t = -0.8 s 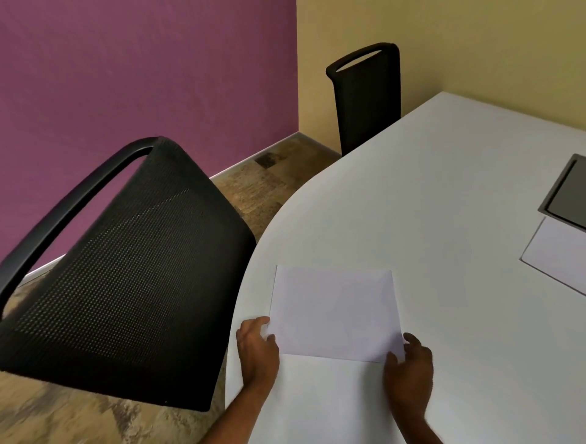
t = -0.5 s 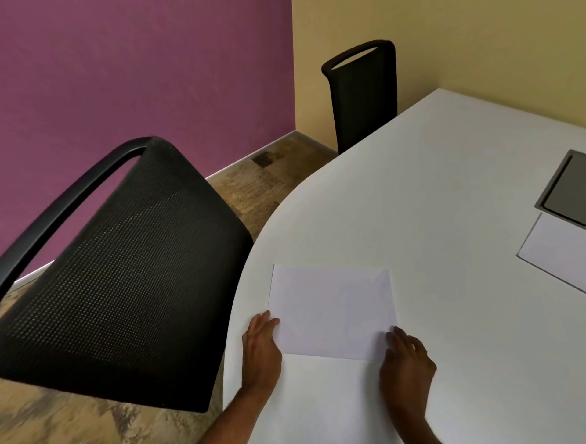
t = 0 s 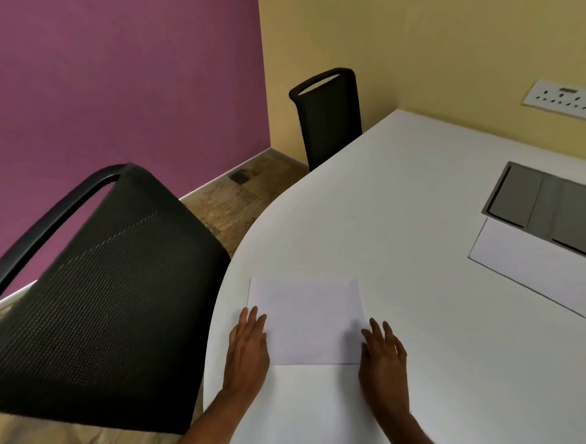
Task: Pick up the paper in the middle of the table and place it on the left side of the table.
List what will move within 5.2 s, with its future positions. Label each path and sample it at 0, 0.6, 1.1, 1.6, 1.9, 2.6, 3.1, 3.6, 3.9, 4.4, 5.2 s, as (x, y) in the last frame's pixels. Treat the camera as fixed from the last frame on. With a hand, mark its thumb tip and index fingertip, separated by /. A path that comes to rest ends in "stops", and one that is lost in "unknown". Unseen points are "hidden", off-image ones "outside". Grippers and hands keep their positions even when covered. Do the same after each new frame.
white paper sheet: (536, 264) (536, 264) (536, 264) (536, 264) (536, 264) (536, 264) (537, 266) (553, 286) (573, 295) (565, 292) (158, 225)
left hand: (263, 337)/(263, 318) (418, 290)/(404, 245) outside outside outside/(577, 246) (497, 275)/(477, 259) (483, 271)/(476, 258) (486, 263)/(473, 255) (496, 250)/(495, 262) (468, 282)/(473, 262) outside
right hand: (372, 352)/(366, 337) (479, 320)/(486, 295) outside outside outside outside outside outside outside outside (117, 361)/(124, 374)

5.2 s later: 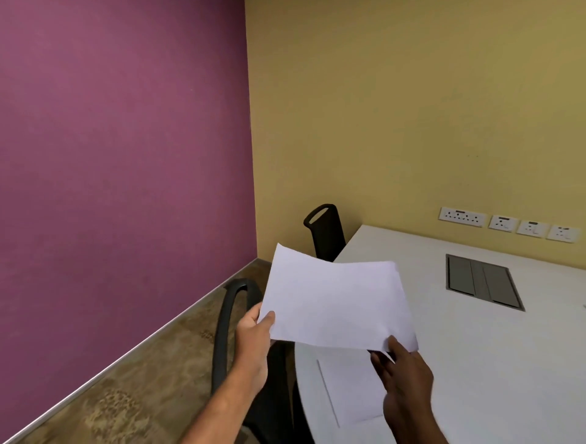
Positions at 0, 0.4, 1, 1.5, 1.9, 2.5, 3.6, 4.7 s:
white paper sheet: (337, 302) (284, 277) (236, 249) (234, 231) (270, 221) (298, 211) (361, 244) (364, 255)
left hand: (273, 312)/(277, 301) (221, 295)/(226, 285) (187, 258)/(194, 251) (201, 237)/(206, 233) (244, 224)/(249, 222) (284, 218)/(287, 215) (341, 251)/(344, 249) (344, 264)/(343, 255)
right hand: (385, 341)/(388, 346) (327, 306)/(330, 306) (265, 273)/(270, 276) (258, 252)/(265, 258) (292, 244)/(297, 246) (321, 241)/(325, 242) (382, 266)/(384, 267) (378, 276)/(388, 272)

